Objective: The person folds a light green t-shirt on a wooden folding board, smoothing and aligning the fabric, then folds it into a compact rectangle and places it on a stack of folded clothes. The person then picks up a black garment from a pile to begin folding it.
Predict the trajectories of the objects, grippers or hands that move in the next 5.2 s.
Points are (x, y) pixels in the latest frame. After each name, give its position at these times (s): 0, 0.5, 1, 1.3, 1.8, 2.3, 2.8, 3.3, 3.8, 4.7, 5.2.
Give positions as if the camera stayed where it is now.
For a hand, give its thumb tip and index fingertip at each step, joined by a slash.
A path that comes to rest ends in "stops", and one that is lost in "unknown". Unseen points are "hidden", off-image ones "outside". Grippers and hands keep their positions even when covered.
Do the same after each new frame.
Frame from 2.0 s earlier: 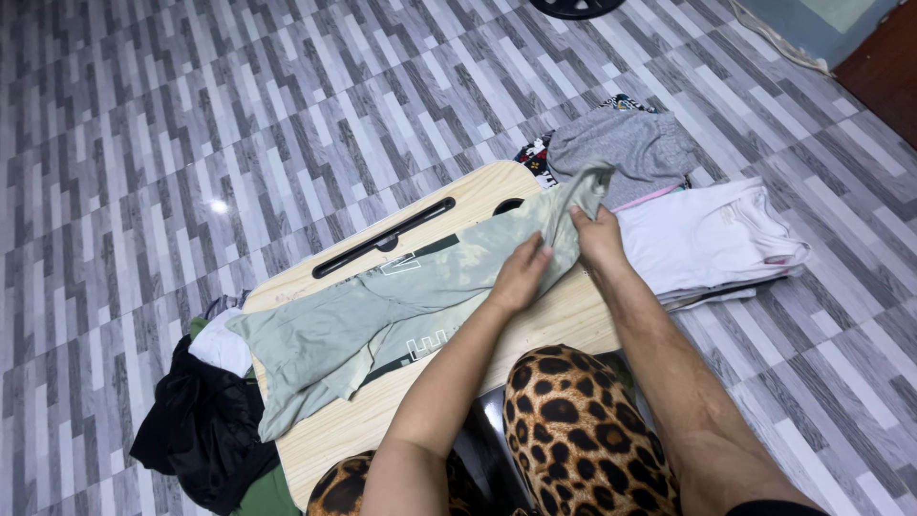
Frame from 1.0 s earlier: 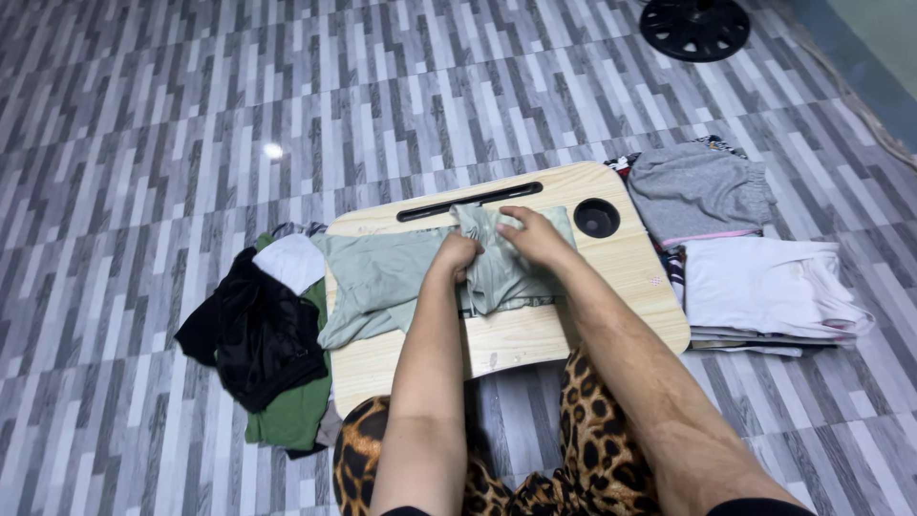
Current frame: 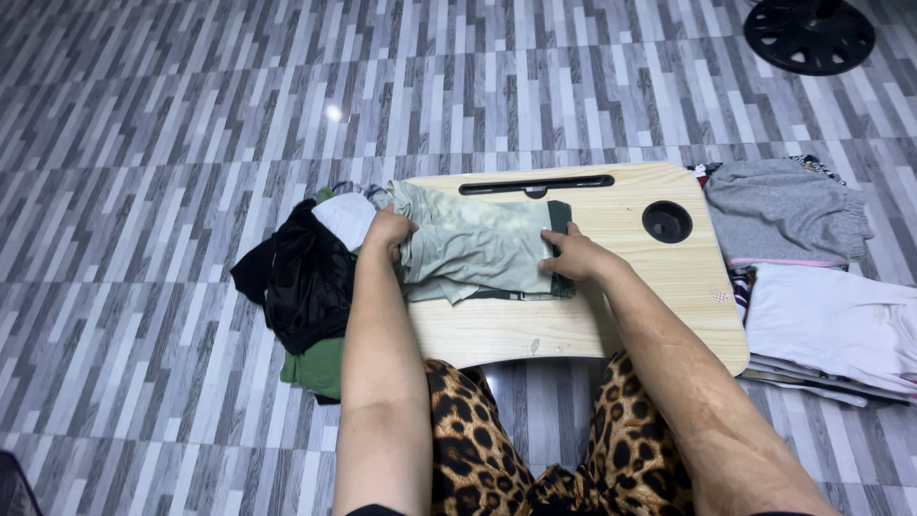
light green printed t-shirt: (480, 247) (479, 251) (527, 237) (568, 239) (568, 236) (566, 237) (569, 234) (566, 236) (560, 240) (573, 237) (556, 236)
left hand: (416, 226)/(412, 207) (414, 246)/(391, 240) (454, 236)/(440, 217) (487, 217)/(473, 214) (498, 240)/(491, 248) (507, 244)/(488, 247) (511, 251)/(497, 248) (486, 258)/(480, 249) (485, 201)/(483, 201) (486, 184)/(490, 175) (612, 224)/(595, 189)
right hand: (539, 265)/(543, 230) (555, 256)/(574, 212) (625, 235)/(634, 196) (665, 246)/(685, 212) (655, 269)/(676, 216) (656, 272)/(680, 219) (663, 288)/(686, 227) (674, 284)/(697, 229) (584, 260)/(581, 242) (502, 287)/(493, 280) (599, 219)/(615, 192)

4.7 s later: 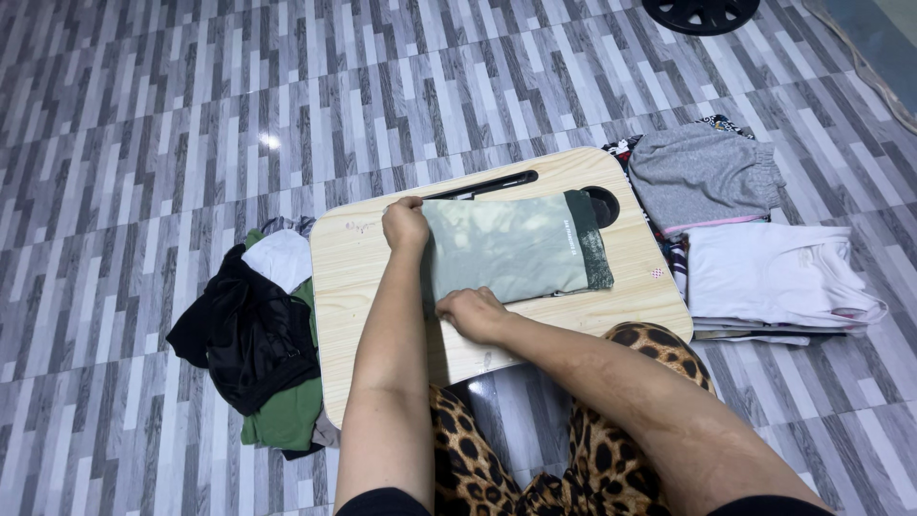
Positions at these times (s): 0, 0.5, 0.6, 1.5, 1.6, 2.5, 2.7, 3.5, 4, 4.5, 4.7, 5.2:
light green printed t-shirt: (509, 249) (491, 253) (491, 255) (499, 253) (498, 254) (497, 253) (496, 256) (478, 261) (540, 211) (528, 200) (531, 224) (526, 257)
left hand: (414, 210)/(417, 199) (541, 234)/(520, 200) (548, 243)/(529, 209) (451, 228)/(424, 209) (446, 228)/(417, 210) (484, 316)/(469, 248) (464, 314)/(443, 248) (544, 225)/(528, 224) (516, 183)/(529, 176) (441, 183)/(462, 182) (437, 223)/(445, 223) (437, 227)/(435, 209)
right hand: (445, 315)/(436, 309) (529, 229)/(541, 199) (527, 242)/(533, 208) (547, 225)/(567, 196) (544, 222)/(567, 191) (534, 309)/(536, 231) (545, 311)/(548, 231) (540, 241)/(534, 235) (594, 179)/(576, 203) (592, 193)/(580, 189) (591, 213)/(597, 192) (565, 214)/(591, 166)

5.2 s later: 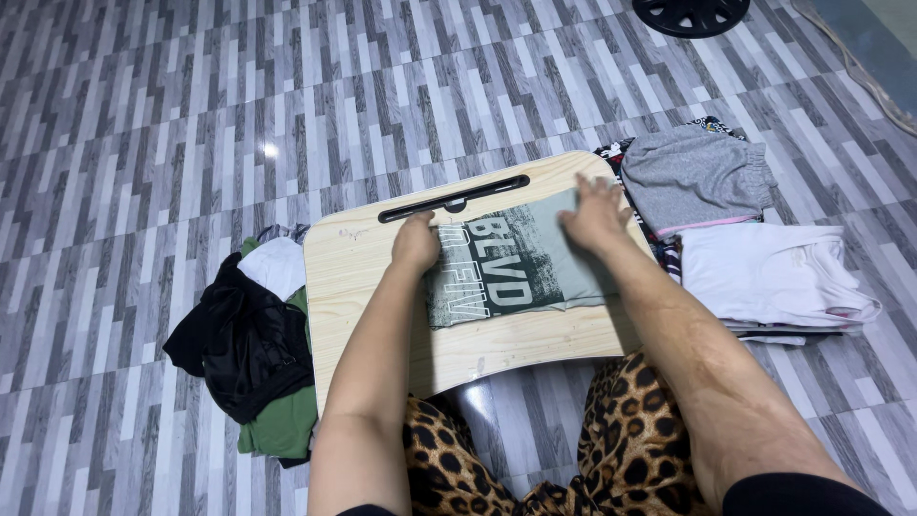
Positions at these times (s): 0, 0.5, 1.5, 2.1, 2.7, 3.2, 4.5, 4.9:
light green printed t-shirt: (519, 258) (520, 258) (514, 255) (505, 257) (504, 257) (502, 255) (783, 257) (764, 262)
left hand: (431, 230)/(429, 212) (426, 222)/(423, 224) (482, 275)/(459, 234) (427, 244)/(396, 227) (434, 245)/(411, 243) (434, 244)/(421, 242) (693, 233)/(678, 220) (680, 244)/(667, 217)
right hand: (556, 216)/(581, 168) (528, 282)/(543, 216) (543, 244)/(562, 210) (556, 239)/(608, 217) (556, 243)/(599, 228) (566, 239)/(583, 226) (892, 236)/(912, 217) (836, 243)/(884, 209)

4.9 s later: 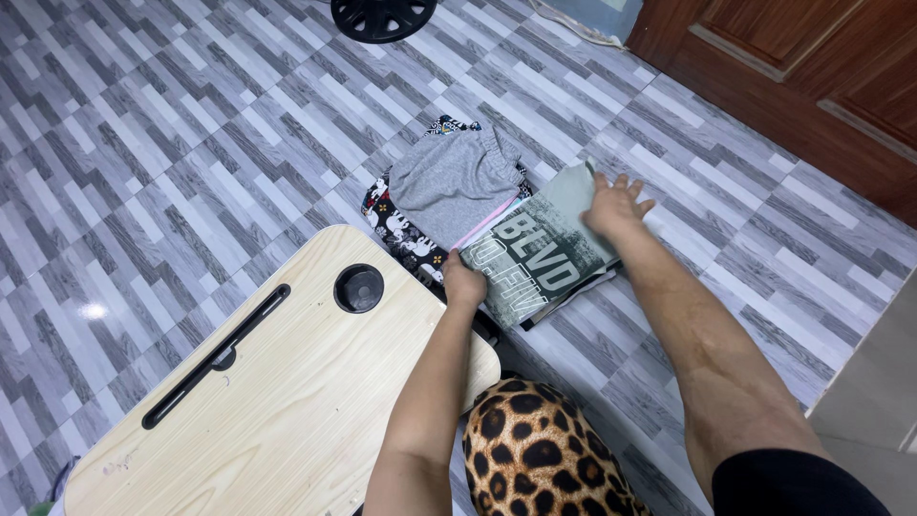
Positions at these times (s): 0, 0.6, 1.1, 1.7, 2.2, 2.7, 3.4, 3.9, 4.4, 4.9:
left hand: (473, 271)/(452, 249) (477, 265)/(449, 228) (395, 290)/(362, 254) (233, 413)/(179, 383) (193, 462)/(145, 437) (123, 509)/(89, 504) outside outside outside outside
right hand: (581, 218)/(600, 170) (518, 279)/(526, 234) (435, 295)/(437, 245) (292, 398)/(276, 340) (257, 471)/(233, 414) outside/(206, 492) outside/(174, 500) outside/(181, 496) outside/(156, 497) (108, 470)/(123, 444)

